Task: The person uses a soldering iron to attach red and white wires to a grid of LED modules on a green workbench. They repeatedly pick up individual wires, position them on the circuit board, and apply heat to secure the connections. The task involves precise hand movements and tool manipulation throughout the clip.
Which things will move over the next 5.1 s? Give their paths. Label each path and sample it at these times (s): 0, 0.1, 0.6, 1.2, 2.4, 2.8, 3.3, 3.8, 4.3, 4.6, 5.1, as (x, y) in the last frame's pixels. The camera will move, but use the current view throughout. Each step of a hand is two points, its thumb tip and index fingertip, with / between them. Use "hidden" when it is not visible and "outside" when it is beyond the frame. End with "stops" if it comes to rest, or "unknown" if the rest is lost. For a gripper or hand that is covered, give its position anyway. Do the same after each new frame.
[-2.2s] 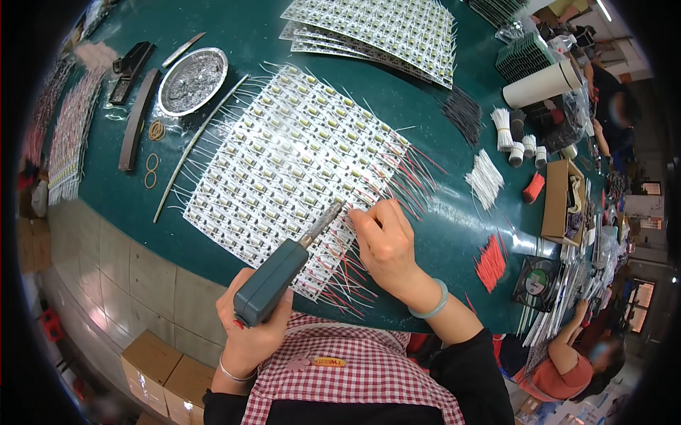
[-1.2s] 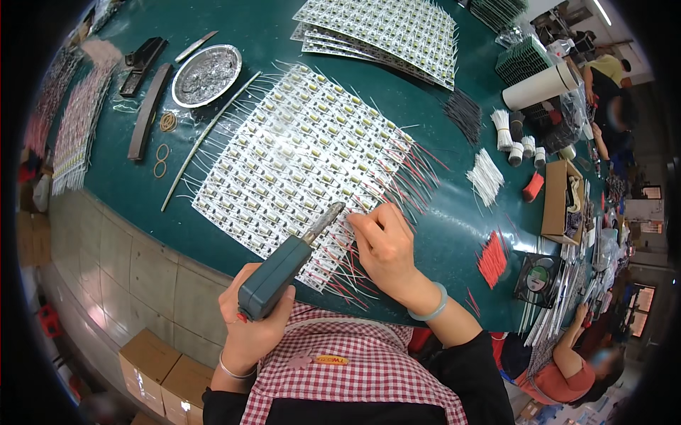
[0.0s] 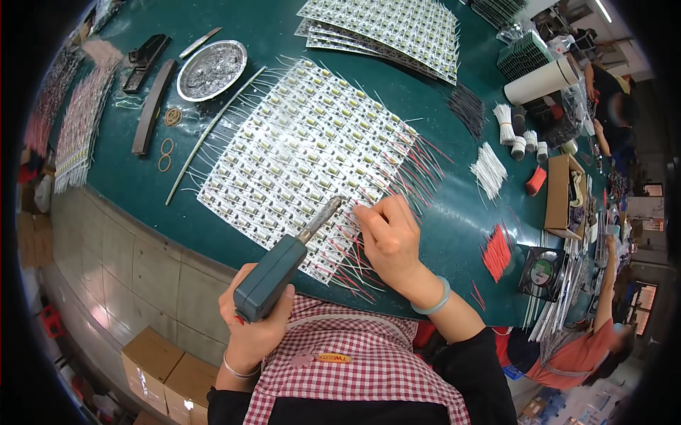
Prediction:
dark green soldering gun: (276, 270) (273, 273) (278, 278) (278, 278) (281, 276) (230, 259) (145, 157) (242, 278) (271, 294) (275, 292) (277, 292)
left hand: (287, 288)/(279, 274) (283, 291)/(276, 276) (284, 296)/(277, 285) (285, 296)/(277, 289) (286, 294)/(279, 284) (246, 278)/(221, 263) (178, 174)/(168, 166) (262, 299)/(247, 279) (281, 312)/(273, 301) stops
right hand: (366, 220)/(359, 210) (362, 224)/(357, 216) (356, 229)/(353, 222) (357, 231)/(352, 221) (356, 229)/(349, 220) (360, 232)/(351, 220) (359, 232)/(351, 221) (383, 254)/(380, 249) (345, 239)/(345, 236) stops

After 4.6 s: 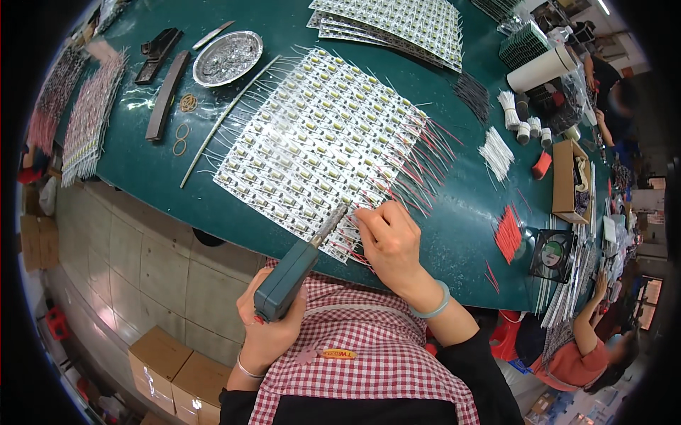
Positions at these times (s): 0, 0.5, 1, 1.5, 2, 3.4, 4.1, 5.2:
dark green soldering gun: (292, 272) (293, 273) (278, 274) (262, 277) (281, 288) (285, 286) (275, 286) (173, 180)
left hand: (301, 291)/(295, 281) (300, 291)/(295, 282) (294, 292)/(285, 280) (282, 296)/(273, 282) (291, 307)/(285, 295) (295, 304)/(288, 293) (289, 302)/(280, 292) (200, 195)/(190, 184)
right hand: (361, 220)/(362, 214) (360, 219)/(361, 214) (360, 217)/(362, 214) (394, 243)/(395, 237) (354, 228)/(356, 227) (353, 226)/(358, 226) (354, 225)/(359, 224) (450, 131)/(454, 125)

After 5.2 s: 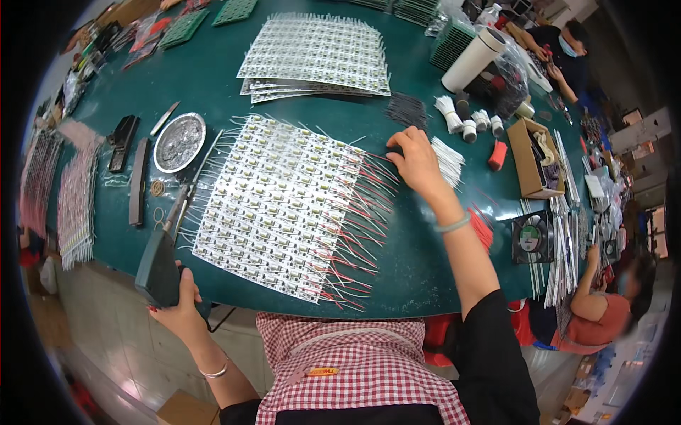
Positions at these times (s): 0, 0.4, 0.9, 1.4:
dark green soldering gun: (160, 260) (170, 296) (229, 335) (264, 345)
left hand: (184, 269)/(174, 261) (197, 301)/(182, 292) (253, 347)/(233, 332) (280, 356)/(269, 346)
right hand: (390, 155)/(393, 149) (391, 152)/(393, 148) (325, 265)/(326, 262) (312, 279)/(316, 279)

